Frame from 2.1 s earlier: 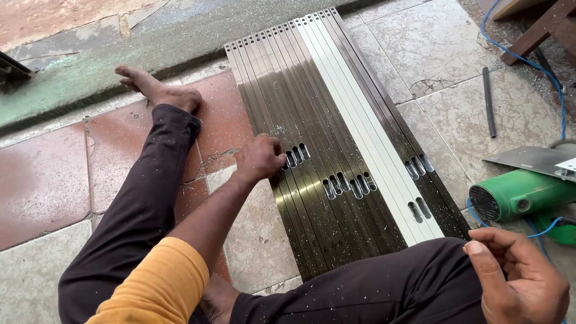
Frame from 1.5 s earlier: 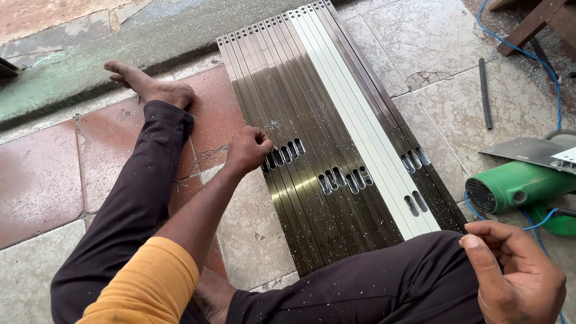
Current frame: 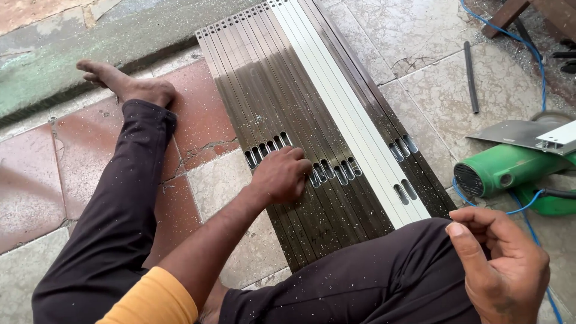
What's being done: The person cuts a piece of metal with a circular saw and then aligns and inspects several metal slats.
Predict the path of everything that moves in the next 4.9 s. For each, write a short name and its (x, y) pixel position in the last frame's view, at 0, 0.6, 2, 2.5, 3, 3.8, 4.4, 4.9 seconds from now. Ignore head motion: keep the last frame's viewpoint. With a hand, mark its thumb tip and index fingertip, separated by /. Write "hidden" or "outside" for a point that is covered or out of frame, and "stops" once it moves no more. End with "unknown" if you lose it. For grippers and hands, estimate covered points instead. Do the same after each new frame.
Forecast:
left hand: (303, 176)/(305, 174) (308, 190)/(307, 193) (303, 151)/(297, 154) (322, 178)/(339, 174) (341, 171)/(326, 171) (334, 161)/(329, 165) (342, 182)/(337, 172) (343, 177)/(334, 179)
right hand: (454, 227)/(458, 215) (453, 230)/(455, 217) (458, 231)/(459, 218) (457, 233)/(458, 220) (465, 232)/(466, 219) stops

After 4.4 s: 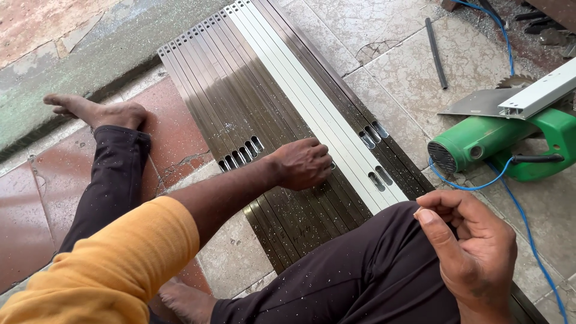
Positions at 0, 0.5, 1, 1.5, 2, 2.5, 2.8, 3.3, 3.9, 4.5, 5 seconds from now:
left hand: (320, 176)/(314, 168) (322, 172)/(313, 175) (309, 98)/(312, 70) (216, 218)/(219, 205) (212, 225)/(214, 212) (214, 225)/(215, 214) (215, 225)/(216, 215) (216, 226)/(218, 215) (219, 227)/(221, 214) (417, 183)/(421, 178) (422, 190)/(420, 172)
right hand: (425, 213)/(424, 199) (428, 212)/(428, 199) (428, 212)/(426, 196) (378, 130)/(378, 126) (369, 138)/(370, 130) (371, 128)/(370, 127) (373, 126)/(372, 125) (382, 109)/(373, 116) (369, 135)/(372, 134) (368, 140)/(372, 136) (488, 22)/outside

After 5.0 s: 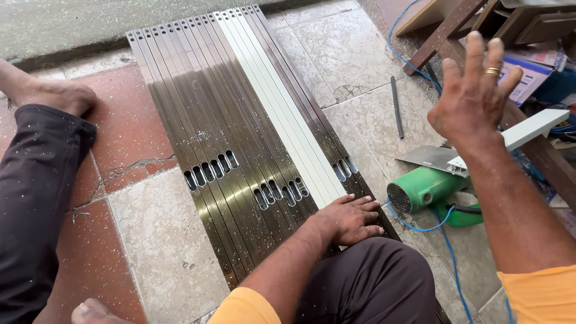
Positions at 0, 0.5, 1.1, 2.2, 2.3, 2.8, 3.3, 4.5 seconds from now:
right hand: (451, 102)/(450, 70) (348, 169)/(339, 164) (357, 165)/(340, 163) (345, 170)/(343, 169) (345, 168)/(344, 168) (352, 176)/(342, 167) (364, 174)/(342, 167) (346, 168)/(346, 169)

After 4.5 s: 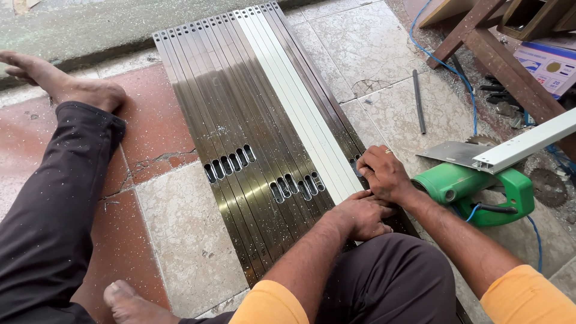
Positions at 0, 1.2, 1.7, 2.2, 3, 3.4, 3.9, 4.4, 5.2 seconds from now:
left hand: (394, 232)/(396, 213) (390, 232)/(394, 211) (391, 230)/(394, 210) (389, 232)/(394, 210) (385, 231)/(383, 222) (394, 234)/(392, 221) (359, 218)/(360, 206) (295, 258)/(301, 248) (327, 264)/(330, 252)
right hand: (364, 168)/(364, 169) (373, 167)/(369, 164) (369, 166)/(369, 167) (327, 186)/(320, 176) (323, 181)/(323, 176) (318, 179)/(322, 174) (317, 183)/(329, 180) (320, 176)/(325, 180) (316, 178)/(323, 177)

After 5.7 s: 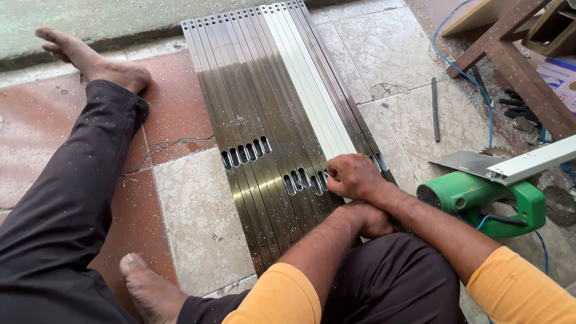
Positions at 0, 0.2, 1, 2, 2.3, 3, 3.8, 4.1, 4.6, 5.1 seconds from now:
left hand: (410, 238)/(407, 225) (409, 236)/(405, 223) (398, 224)/(408, 209) (299, 173)/(289, 169) (295, 175)/(305, 170) (309, 185)/(305, 187) (291, 182)/(295, 172) (286, 181)/(294, 170) (291, 178)/(282, 173) (301, 184)/(295, 179)
right hand: (331, 178)/(336, 178) (337, 179)/(341, 181) (531, 136)/(520, 114) (365, 131)/(361, 128) (364, 132)/(361, 127) (340, 192)/(338, 190) (331, 193)/(324, 188) (332, 192)/(323, 187) (331, 193)/(321, 184) (330, 191)/(320, 182)

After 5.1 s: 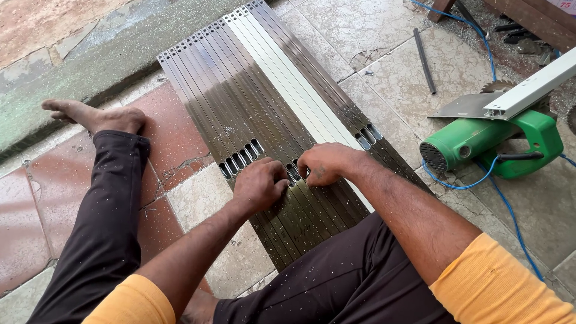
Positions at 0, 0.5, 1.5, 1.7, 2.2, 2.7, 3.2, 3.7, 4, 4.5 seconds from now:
left hand: (287, 184)/(282, 180) (286, 193)/(299, 182) (208, 176)/(228, 179) (205, 179)/(229, 178) (207, 179)/(231, 180) (224, 170)/(219, 172) (213, 177)/(218, 173) (214, 182)/(224, 178) (212, 181)/(226, 177) (228, 182)/(230, 174)

